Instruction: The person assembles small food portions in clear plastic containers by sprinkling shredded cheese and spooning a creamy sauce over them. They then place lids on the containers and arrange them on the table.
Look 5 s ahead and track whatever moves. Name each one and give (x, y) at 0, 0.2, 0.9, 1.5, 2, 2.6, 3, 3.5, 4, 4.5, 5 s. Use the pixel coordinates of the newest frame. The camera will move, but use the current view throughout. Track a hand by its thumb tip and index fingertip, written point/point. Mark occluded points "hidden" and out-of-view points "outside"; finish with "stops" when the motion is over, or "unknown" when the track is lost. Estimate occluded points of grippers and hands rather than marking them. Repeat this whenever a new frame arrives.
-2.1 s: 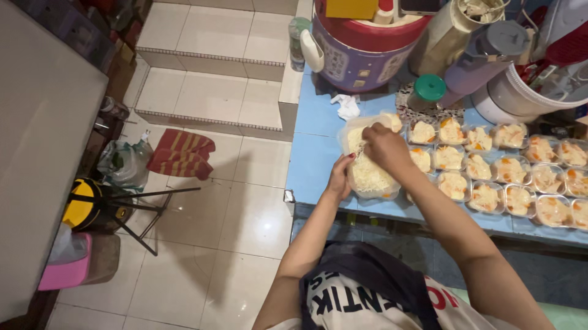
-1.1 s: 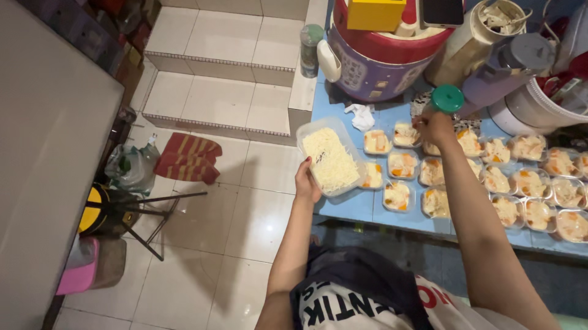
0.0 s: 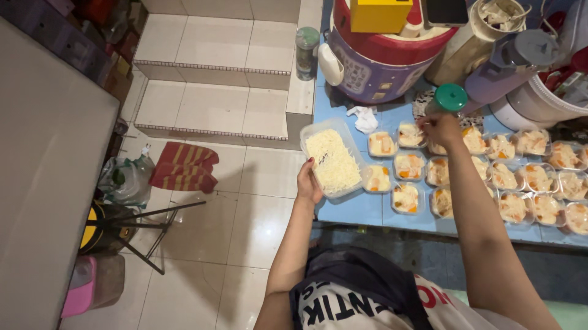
clear rectangular tub of shredded cheese: (332, 160) (330, 162) (343, 166) (356, 169) (333, 162) (330, 165) (361, 172) (359, 175) (330, 161) (316, 156) (321, 158)
left hand: (311, 160)/(324, 151) (310, 161)/(323, 152) (323, 163)/(335, 157) (336, 163)/(347, 157) (316, 160)/(329, 152) (312, 163)/(323, 155) (341, 168)/(352, 161) (340, 169)/(352, 165) (310, 159)/(323, 151) (295, 156)/(308, 146) (298, 155)/(314, 148)
right hand: (424, 125)/(420, 124) (428, 123)/(423, 119) (379, 132)/(377, 127) (359, 150)/(360, 143) (388, 135)/(388, 130) (394, 130)/(391, 128) (358, 157)/(356, 151) (358, 159)/(356, 151) (393, 162)/(388, 156) (379, 169)/(378, 165) (379, 169)/(379, 165)

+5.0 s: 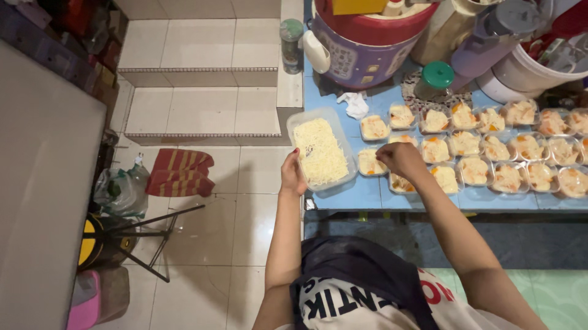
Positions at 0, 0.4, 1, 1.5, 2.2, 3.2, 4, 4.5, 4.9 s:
clear rectangular tub of shredded cheese: (320, 150) (320, 150) (320, 149) (332, 149) (359, 178) (323, 162) (406, 133) (413, 130) (412, 141)
left hand: (297, 150)/(312, 141) (297, 148)/(312, 139) (297, 149)/(313, 139) (309, 148)/(324, 140) (338, 169)/(349, 166) (300, 157)/(316, 150) (384, 125)/(396, 121) (392, 122)/(399, 117) (388, 134)/(398, 129)
right hand: (379, 157)/(379, 154) (387, 156)/(380, 154) (386, 157)/(375, 147) (396, 184)/(389, 171) (358, 166)/(357, 159) (384, 164)/(382, 159) (412, 129)/(415, 114) (402, 132)/(405, 119) (409, 129)/(408, 123)

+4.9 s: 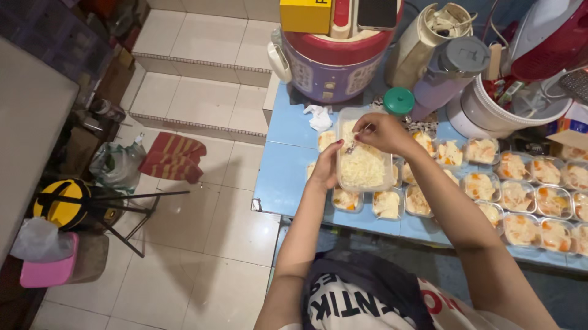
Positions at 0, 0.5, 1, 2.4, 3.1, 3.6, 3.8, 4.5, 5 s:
clear rectangular tub of shredded cheese: (364, 151) (365, 165) (334, 158) (321, 163) (435, 158) (366, 151) (377, 151) (464, 185) (519, 192)
left hand: (341, 142)/(353, 139) (343, 150)/(356, 148) (311, 151)/(327, 147) (297, 157)/(312, 152) (412, 150)/(425, 147) (343, 150)/(353, 139) (355, 148)/(366, 140) (445, 167)/(455, 171) (495, 174)/(509, 178)
right hand: (357, 139)/(357, 132) (353, 148)/(350, 140) (374, 144)/(369, 135) (440, 141)/(438, 135) (507, 149)/(497, 145) (475, 164)/(468, 161) (452, 163)/(445, 161) (486, 172)/(480, 162) (555, 182)/(551, 175)

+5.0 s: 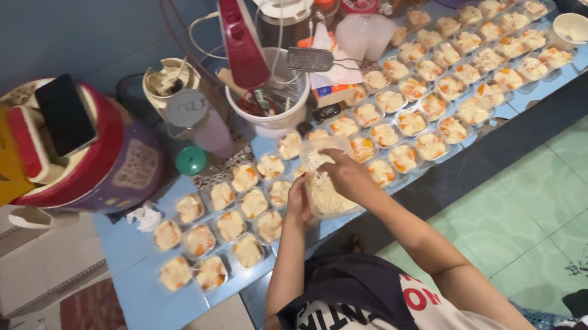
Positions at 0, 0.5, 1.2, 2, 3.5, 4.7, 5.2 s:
clear rectangular tub of shredded cheese: (331, 179) (365, 171) (398, 171) (392, 137) (375, 151) (479, 120) (513, 106)
left hand: (305, 175)/(318, 170) (341, 169)/(352, 162) (373, 165)/(385, 162) (372, 129)/(384, 127) (357, 157)/(360, 150) (459, 112)/(466, 113) (492, 102)/(496, 100)
right hand: (327, 174)/(322, 169) (367, 163)/(361, 156) (389, 167)/(383, 160) (433, 87)/(430, 81) (430, 90)/(427, 86) (503, 103)/(496, 101) (571, 44)/(565, 43)

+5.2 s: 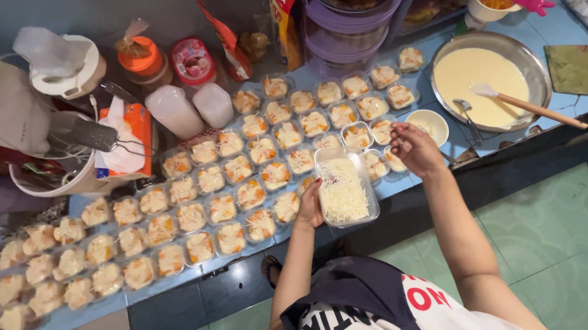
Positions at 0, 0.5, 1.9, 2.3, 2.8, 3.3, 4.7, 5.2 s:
clear rectangular tub of shredded cheese: (345, 188) (353, 186) (322, 121) (320, 109) (308, 113) (311, 117) (300, 173) (264, 184)
clear rectangular plastic lid: (351, 188) (360, 185) (366, 88) (330, 105) (311, 95) (352, 83) hidden (268, 180)
left hand: (319, 181)/(334, 176) (327, 179)/(342, 174) (291, 130)/(309, 115) (300, 121)/(311, 109) (292, 121)/(303, 109) (279, 126)/(296, 109) (274, 166)/(291, 160) (232, 189)/(249, 175)
right hand: (400, 131)/(395, 127) (425, 127)/(421, 128) (392, 104)/(383, 99) (341, 138)/(332, 120) (333, 122)/(327, 102) (380, 90)/(371, 81) (338, 159)/(335, 155) (342, 169)/(338, 166)

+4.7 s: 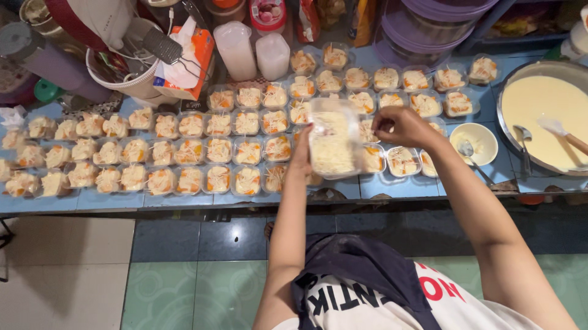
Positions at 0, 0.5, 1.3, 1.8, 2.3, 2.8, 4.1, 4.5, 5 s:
clear rectangular tub of shredded cheese: (334, 139) (297, 139) (317, 141) (339, 140) (359, 134) (360, 127) (345, 129) (325, 119) (275, 114)
clear rectangular plastic lid: hidden (302, 136) (325, 139) (348, 138) (368, 132) hidden (343, 126) (324, 116) (274, 111)
left hand: (312, 123)/(329, 125) (267, 133)/(286, 127) (289, 132)/(307, 127) (312, 129)/(330, 127) (333, 125)/(353, 120) (328, 123)/(348, 117) (330, 138)/(330, 123) (323, 127)/(311, 118) (232, 79)/(243, 83)
right hand: (377, 134)/(375, 129) (375, 150)/(372, 147) (414, 156)/(409, 152) (413, 156)/(408, 157) (414, 142)/(409, 142) (397, 129)/(382, 126) (363, 121)/(360, 123) (345, 107)/(343, 113) (264, 62)/(271, 80)

